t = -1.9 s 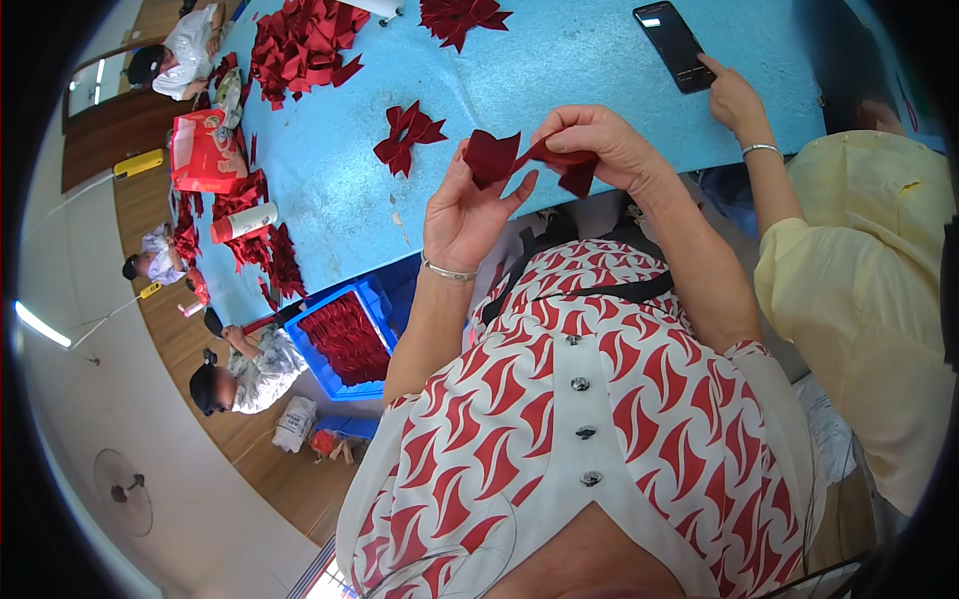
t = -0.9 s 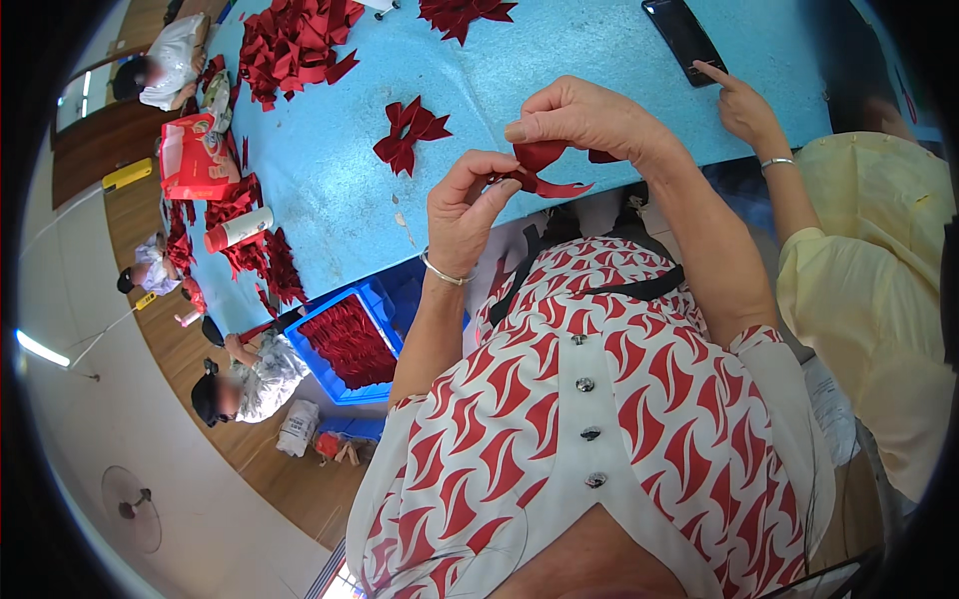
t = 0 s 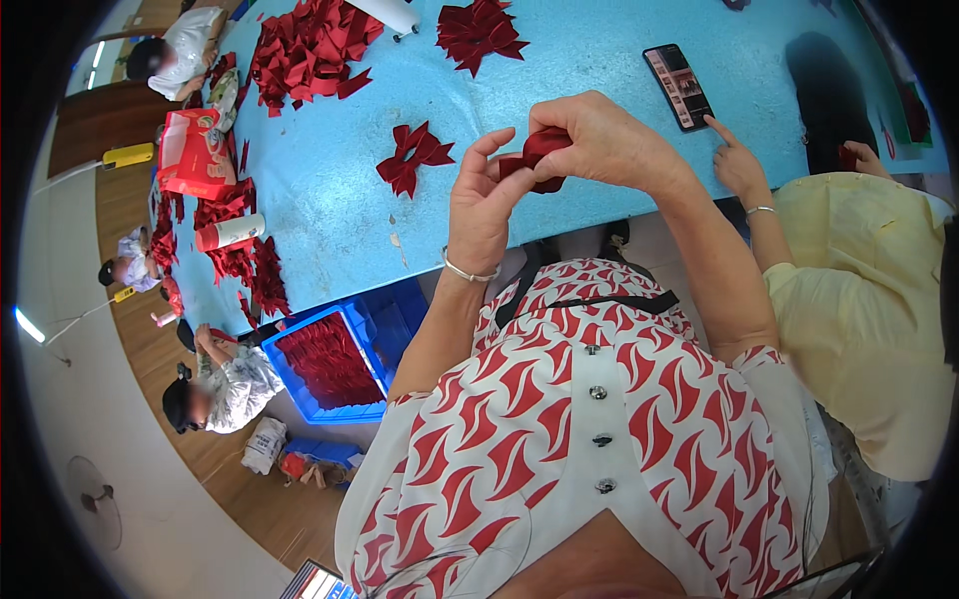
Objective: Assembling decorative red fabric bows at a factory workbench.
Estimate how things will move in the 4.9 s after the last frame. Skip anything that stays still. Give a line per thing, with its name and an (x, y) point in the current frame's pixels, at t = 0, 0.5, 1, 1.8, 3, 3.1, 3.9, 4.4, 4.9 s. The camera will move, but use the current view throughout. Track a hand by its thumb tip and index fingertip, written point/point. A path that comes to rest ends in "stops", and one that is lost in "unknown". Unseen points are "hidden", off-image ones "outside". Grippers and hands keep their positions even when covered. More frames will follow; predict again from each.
dark red velvet ribbon: (542, 154) (519, 172) (530, 194) (597, 209) (520, 197) (520, 196) (557, 203) (578, 182) (589, 179)
left hand: (530, 172)/(519, 144) (523, 196)/(504, 159) (511, 202)/(511, 182) (586, 230)/(586, 210) (495, 180)/(490, 161) (495, 178)/(490, 160) (535, 187)/(528, 162) (549, 184)/(546, 160) (570, 197)/(568, 162)
right hand: (545, 168)/(549, 146) (533, 176)/(537, 159) (528, 188)/(530, 177) (605, 178)/(605, 171) (541, 270)/(538, 257) (541, 270)/(538, 256) (561, 244)/(544, 223) (581, 207)/(569, 185) (590, 200)/(576, 184)

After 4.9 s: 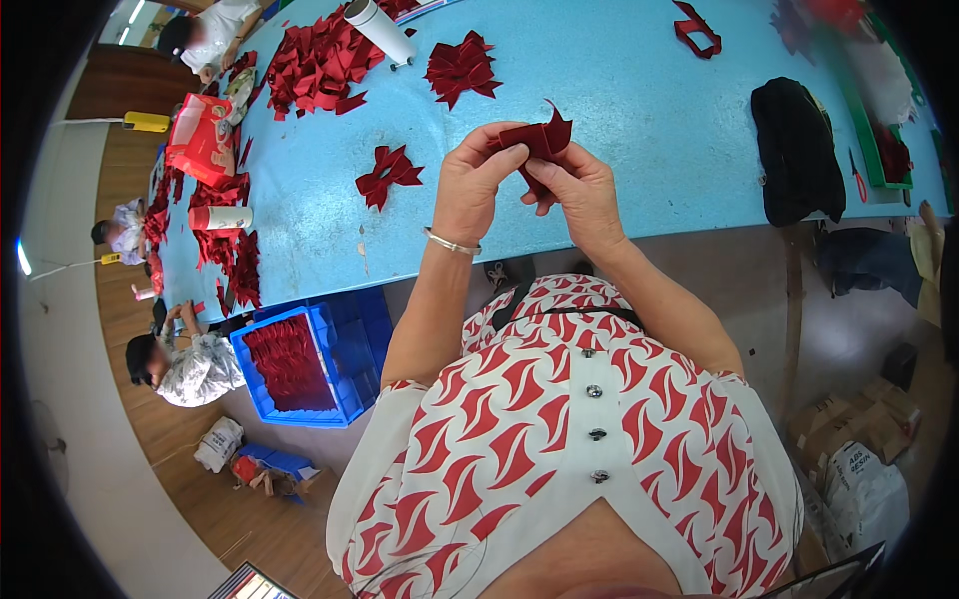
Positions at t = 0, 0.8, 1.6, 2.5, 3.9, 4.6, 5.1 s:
dark red velvet ribbon: (539, 144) (522, 163) (476, 190) (454, 207) (454, 209) (449, 221) (453, 203)
left hand: (521, 152)/(524, 129) (505, 154)/(504, 139) (460, 169)/(456, 159) (446, 181)/(445, 176) (455, 184)/(459, 178) (449, 191)/(449, 182) (434, 180)/(431, 169)
right hand: (539, 161)/(530, 151) (530, 167)/(532, 138) (493, 228)/(491, 210) (480, 227)/(466, 223) (454, 239)/(446, 227) (459, 269)/(458, 267) (521, 197)/(510, 194)

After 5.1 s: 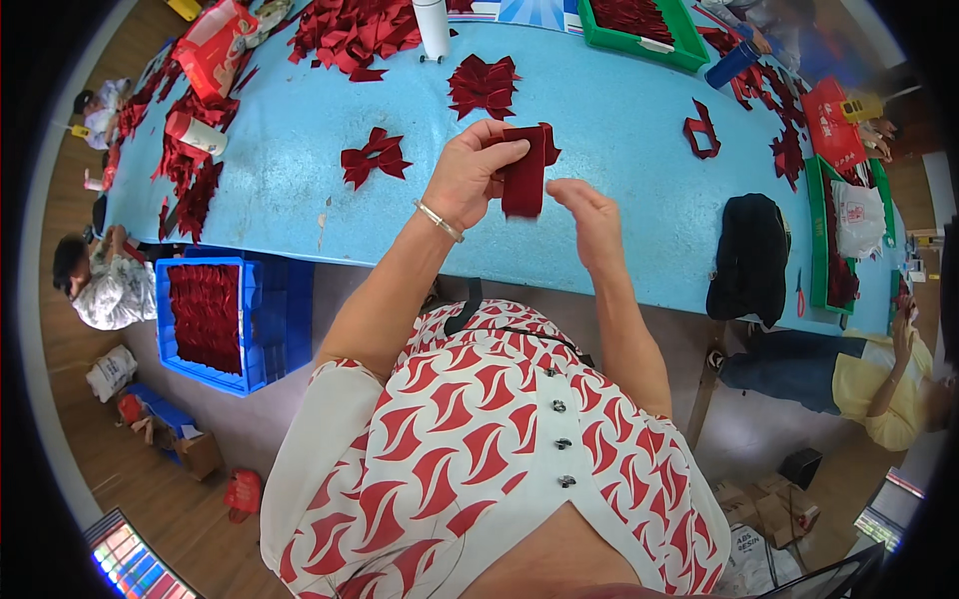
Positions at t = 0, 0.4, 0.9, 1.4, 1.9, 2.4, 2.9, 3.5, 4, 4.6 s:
dark red velvet ribbon: (526, 168) (571, 162) (571, 173) (560, 181) (569, 174) (589, 154) (612, 148) (621, 149) (630, 153) (632, 157)
left hand: (520, 140)/(516, 131) (558, 145)/(553, 137) (568, 160)/(565, 153) (557, 164)/(554, 159) (556, 173)/(546, 156) (581, 199)/(587, 170) (603, 185)/(610, 169) (609, 172)/(620, 165) (619, 189)/(634, 183) (627, 196)/(636, 184)
right hand: (567, 191)/(555, 185) (582, 174)/(580, 146) (580, 175)/(581, 157) (573, 177)/(571, 159) (584, 166)/(577, 158) (605, 147)/(599, 138) (622, 144)/(614, 135) (627, 143)/(622, 137) (631, 148)/(623, 139) (634, 149)/(626, 142)

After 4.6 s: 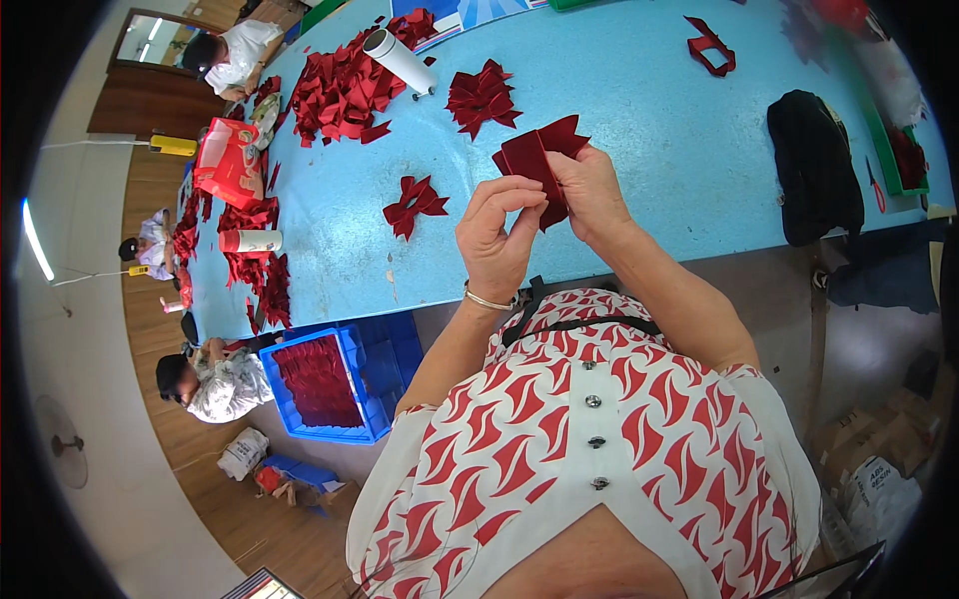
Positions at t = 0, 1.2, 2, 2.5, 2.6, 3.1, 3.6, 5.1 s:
dark red velvet ribbon: (536, 162) (544, 146) (575, 174) (590, 202) (586, 206) (536, 210) (503, 172) (487, 144)
left hand: (543, 207)/(538, 194) (561, 184)/(560, 174) (564, 183)/(565, 171) (575, 197)/(580, 188) (577, 200)/(587, 192) (533, 207)/(559, 201) (486, 178)/(483, 163) (455, 165)/(467, 156)
right hand: (543, 149)/(534, 145) (544, 159)/(533, 157) (551, 156)/(541, 155) (557, 184)/(546, 177) (556, 193)/(545, 187) (505, 189)/(493, 184) (489, 160)/(487, 160) (495, 131)/(492, 131)

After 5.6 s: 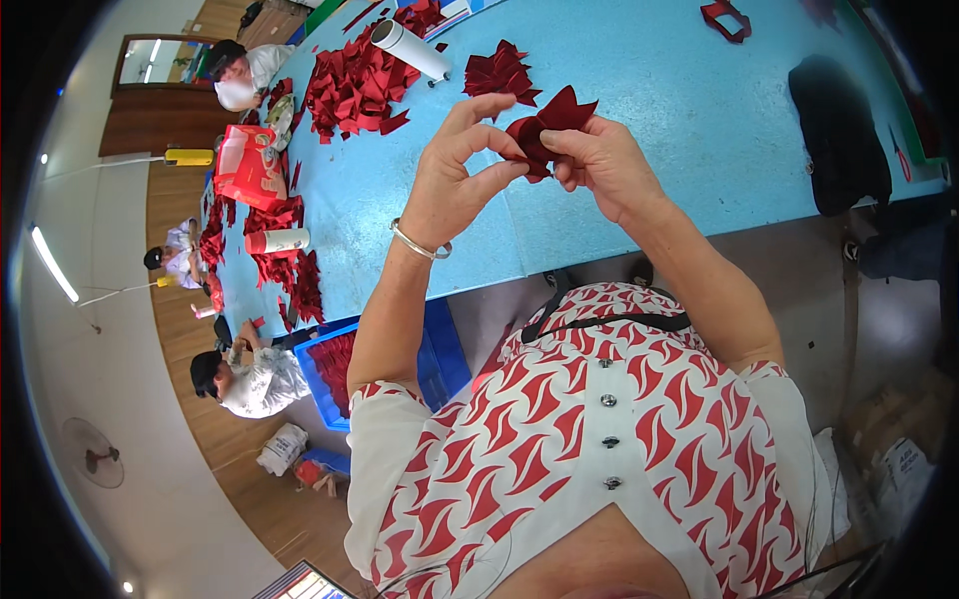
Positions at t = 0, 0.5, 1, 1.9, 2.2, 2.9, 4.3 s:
dark red velvet ribbon: (541, 136) (545, 145) (525, 173) (462, 255) (440, 227) (448, 232) (486, 242)
left hand: (518, 160)/(515, 150) (526, 177)/(520, 170) (503, 183)/(502, 174) (446, 256)/(453, 238) (433, 226)/(438, 207) (450, 234)/(453, 217) (481, 241)/(486, 229)
right hand: (548, 134)/(543, 134) (547, 151)/(543, 150) (534, 166)/(528, 160) (465, 257)/(466, 239) (479, 218)/(478, 202) (460, 235)/(461, 230) (502, 230)/(502, 236)

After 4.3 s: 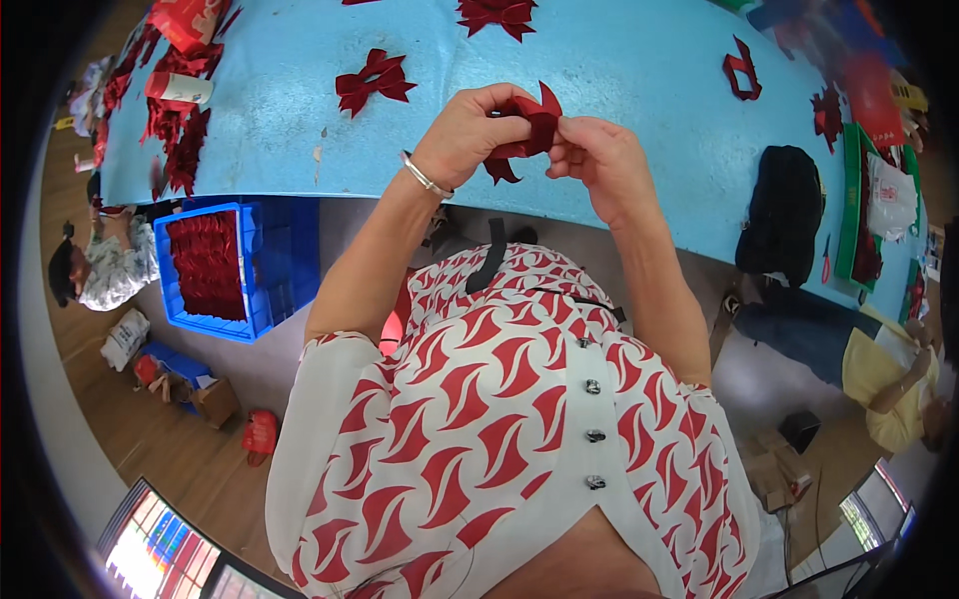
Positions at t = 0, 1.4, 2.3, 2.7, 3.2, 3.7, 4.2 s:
dark red velvet ribbon: (532, 130) (565, 138) (582, 134) (599, 136) (590, 133) (607, 128) (638, 119)
left hand: (528, 126)/(541, 114) (555, 144)/(556, 132) (570, 139)/(579, 123) (587, 157)/(590, 129) (576, 134)/(581, 122) (593, 126)/(600, 122) (629, 117)/(632, 112)
right hand: (568, 127)/(558, 133) (579, 149)/(575, 147) (607, 137)/(598, 136) (609, 136)/(591, 126) (606, 139)/(595, 139) (631, 136)/(624, 141) (661, 129)/(654, 138)

